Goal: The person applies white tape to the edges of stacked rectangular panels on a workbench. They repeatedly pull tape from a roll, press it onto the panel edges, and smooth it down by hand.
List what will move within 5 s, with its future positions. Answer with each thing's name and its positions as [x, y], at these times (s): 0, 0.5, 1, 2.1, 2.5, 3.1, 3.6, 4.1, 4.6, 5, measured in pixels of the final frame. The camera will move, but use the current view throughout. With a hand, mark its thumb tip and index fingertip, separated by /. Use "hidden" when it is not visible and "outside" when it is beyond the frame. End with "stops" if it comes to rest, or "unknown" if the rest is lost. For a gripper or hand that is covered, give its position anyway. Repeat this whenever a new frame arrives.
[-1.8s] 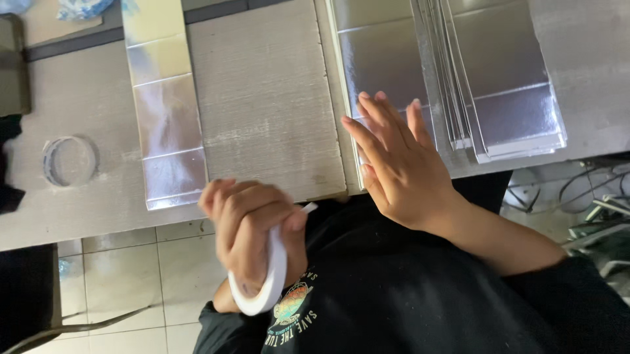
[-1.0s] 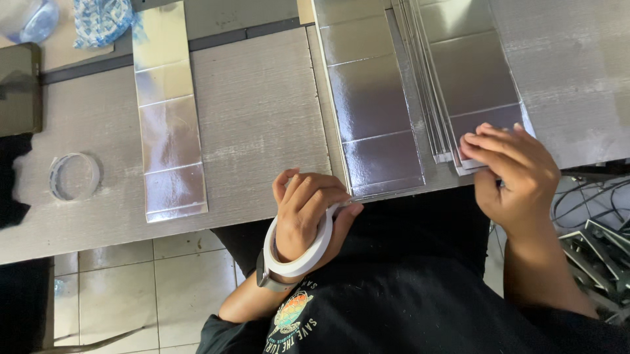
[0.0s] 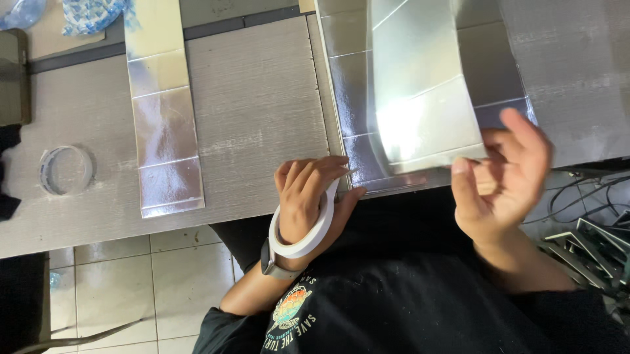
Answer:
white tape roll: [301, 223] [302, 221] [306, 227] [302, 208] [301, 207] [303, 208] [303, 210] [295, 245] [277, 234] [281, 231]
creased silver foil panel: [418, 79] [383, 82] [371, 85] [370, 87] [370, 87] [370, 87] [370, 87] [370, 87] [384, 96] [483, 74]
left hand: [365, 187]/[347, 175] [367, 188]/[349, 174] [373, 195]/[355, 179] [356, 172]/[358, 173] [356, 171]/[358, 171] [356, 173]/[356, 175] [352, 179]/[355, 177] [340, 185]/[339, 194] [324, 180]/[326, 192] [327, 179]/[327, 190]
right hand: [460, 158]/[509, 119] [421, 172]/[424, 132] [426, 168]/[429, 134] [418, 160]/[430, 164] [417, 162]/[430, 165] [424, 164]/[460, 148] [365, 164]/[367, 123] [358, 164]/[337, 127] [420, 177]/[408, 179] [507, 142]/[479, 131]

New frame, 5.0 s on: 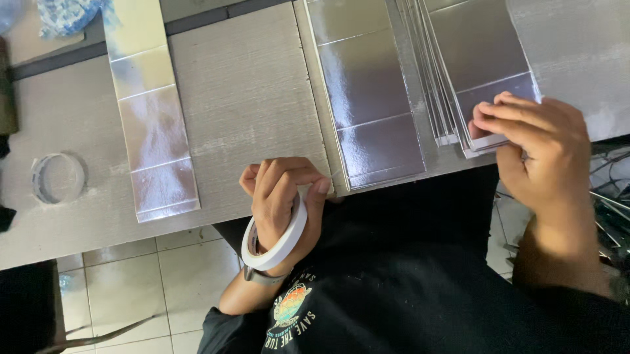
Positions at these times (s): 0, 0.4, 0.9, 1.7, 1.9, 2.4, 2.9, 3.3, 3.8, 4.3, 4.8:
white tape roll: [275, 232] [286, 231] [284, 225] [299, 226] [309, 228] [294, 203] [296, 205] [297, 205] [298, 206] [299, 210] [280, 210]
creased silver foil panel: [364, 84] [363, 84] [405, 77] [363, 77] stops
left hand: [320, 176]/[320, 188] [337, 177]/[332, 187] [343, 177]/[329, 175] [371, 192]/[352, 175] [388, 209]/[375, 183] [360, 178]/[347, 167] [351, 164]/[350, 166] [350, 163]/[350, 166] [351, 163]/[349, 167] [351, 163]/[347, 168] [329, 170]/[323, 179]
right hand: [507, 126]/[478, 116] [372, 190]/[375, 139] [451, 152]/[485, 103] [401, 170]/[405, 142] [394, 190]/[398, 184] [420, 147]/[431, 149] [411, 144]/[423, 152] [408, 148]/[422, 151] [406, 150]/[424, 152] [391, 156]/[395, 118] [352, 159]/[332, 112]

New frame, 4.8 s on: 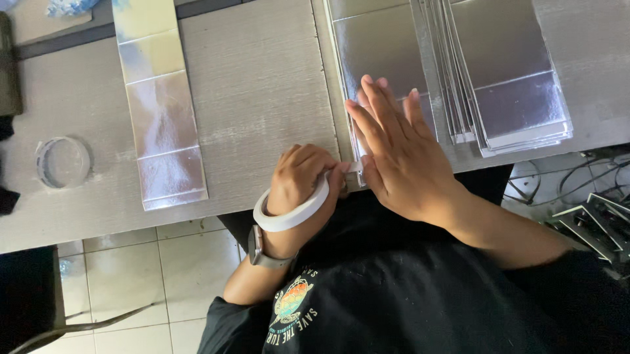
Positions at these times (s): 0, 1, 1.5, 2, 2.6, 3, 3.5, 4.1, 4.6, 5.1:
white tape roll: [291, 204] [284, 236] [295, 228] [296, 219] [308, 213] [308, 216] [317, 219] [306, 203] stops
creased silver foil panel: [379, 67] [508, 48] [516, 50] stops
creased silver foil panel: hidden [384, 78] [383, 80] [441, 78] [395, 73] [381, 71] stops
left hand: [343, 164]/[337, 173] [341, 184]/[339, 200] [352, 182]/[344, 190] [359, 177]/[339, 168] [372, 177]/[358, 158] [372, 179]/[358, 159] [398, 202]/[381, 167] [370, 163]/[364, 163] stops
right hand: [366, 154]/[350, 103] [520, 122]/[497, 124] [380, 193]/[385, 139] [485, 150]/[531, 104] [394, 167]/[418, 118] [400, 166]/[406, 118] [407, 177]/[412, 173] [427, 141]/[446, 151] [421, 143]/[439, 150] [421, 144]/[439, 150]

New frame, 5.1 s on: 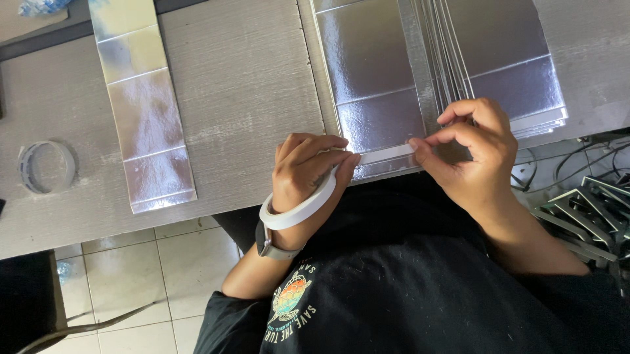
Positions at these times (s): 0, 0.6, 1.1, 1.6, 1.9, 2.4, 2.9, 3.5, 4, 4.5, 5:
white tape roll: [298, 202] [301, 204] [284, 197] [291, 225] [247, 248] [278, 201] [280, 206] [275, 209] [285, 199] [286, 200] [304, 227]
creased silver foil panel: [365, 65] [365, 65] [365, 65] [365, 65] [365, 65] [465, 41] [494, 33] stops
creased silver foil panel: hidden hidden hidden hidden hidden [369, 70] [369, 70] [417, 61] [378, 57] [360, 61] [358, 63]
left hand: [356, 155]/[353, 160] [357, 155]/[353, 161] [347, 167]/[344, 157] [345, 169]/[337, 180] [289, 181]/[289, 193] [311, 147]/[309, 156] [318, 152]/[315, 160] [321, 160]/[315, 163] [356, 162]/[335, 147] [358, 163]/[332, 147] [389, 219]/[367, 184]
right hand: [410, 137]/[428, 142] [424, 133]/[450, 111] [358, 152]/[333, 104] [352, 149]/[327, 106] [351, 160]/[341, 103] [471, 142]/[480, 136] [430, 135]/[435, 119] [478, 135]/[516, 94] [416, 150]/[420, 91] [395, 154]/[397, 97] [388, 178]/[394, 168]

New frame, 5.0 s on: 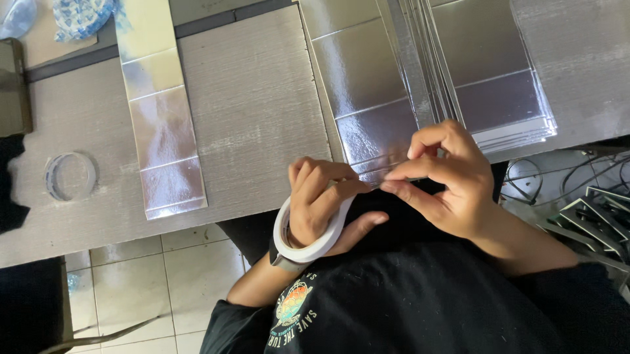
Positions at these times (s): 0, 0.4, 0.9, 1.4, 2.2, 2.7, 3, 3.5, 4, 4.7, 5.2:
white tape roll: [308, 227] [310, 211] [292, 205] [288, 204] [289, 205] [290, 206] [289, 206] [287, 212] [251, 248] [275, 233] [285, 233]
creased silver foil panel: [359, 79] [359, 79] [359, 79] [359, 79] [359, 79] [359, 79] [359, 79] [359, 79] [359, 79] [482, 55] [483, 56]
left hand: [387, 219]/[367, 187] [368, 246]/[376, 171] [346, 165]/[344, 164] [342, 167]/[340, 171] [341, 168]/[341, 172] [342, 167]/[341, 172] [340, 166]/[339, 173] [331, 167]/[324, 177] [291, 189]/[290, 200] [324, 180]/[318, 190] [340, 186]/[332, 192]
right hand: [387, 182]/[392, 173] [412, 182]/[411, 180] [421, 139]/[431, 142] [410, 144]/[418, 143] [408, 145]/[419, 144] [421, 141]/[438, 117] [376, 149]/[365, 112] [352, 158]/[323, 122] [354, 208]/[350, 133] [508, 126]/[480, 130] [368, 189]/[376, 152]

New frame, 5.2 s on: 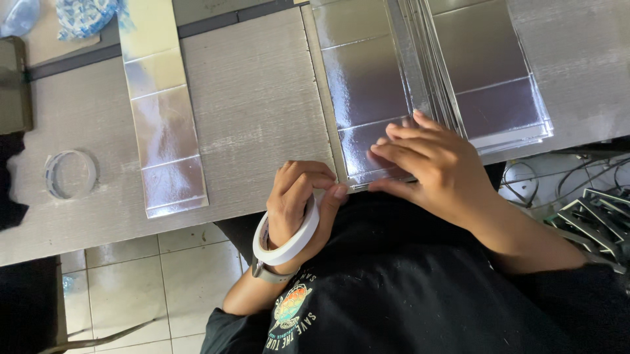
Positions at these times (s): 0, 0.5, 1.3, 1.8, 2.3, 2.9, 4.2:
white tape roll: [286, 230] [295, 217] [298, 216] [298, 217] [308, 214] [302, 197] [306, 198]
creased silver foil panel: [365, 86] [412, 72] [376, 80] [367, 76] stops
left hand: [341, 184]/[333, 190] [355, 180]/[339, 172] [355, 180]/[339, 169] [356, 181]/[342, 171] [388, 211]/[379, 176] [356, 159]/[357, 158] [358, 158]/[353, 163]
right hand: [368, 188]/[376, 151] [438, 147]/[466, 113] [414, 163]/[417, 112] [410, 157]/[399, 116] [407, 182]/[409, 179] [411, 143]/[435, 151] [409, 143]/[437, 155]

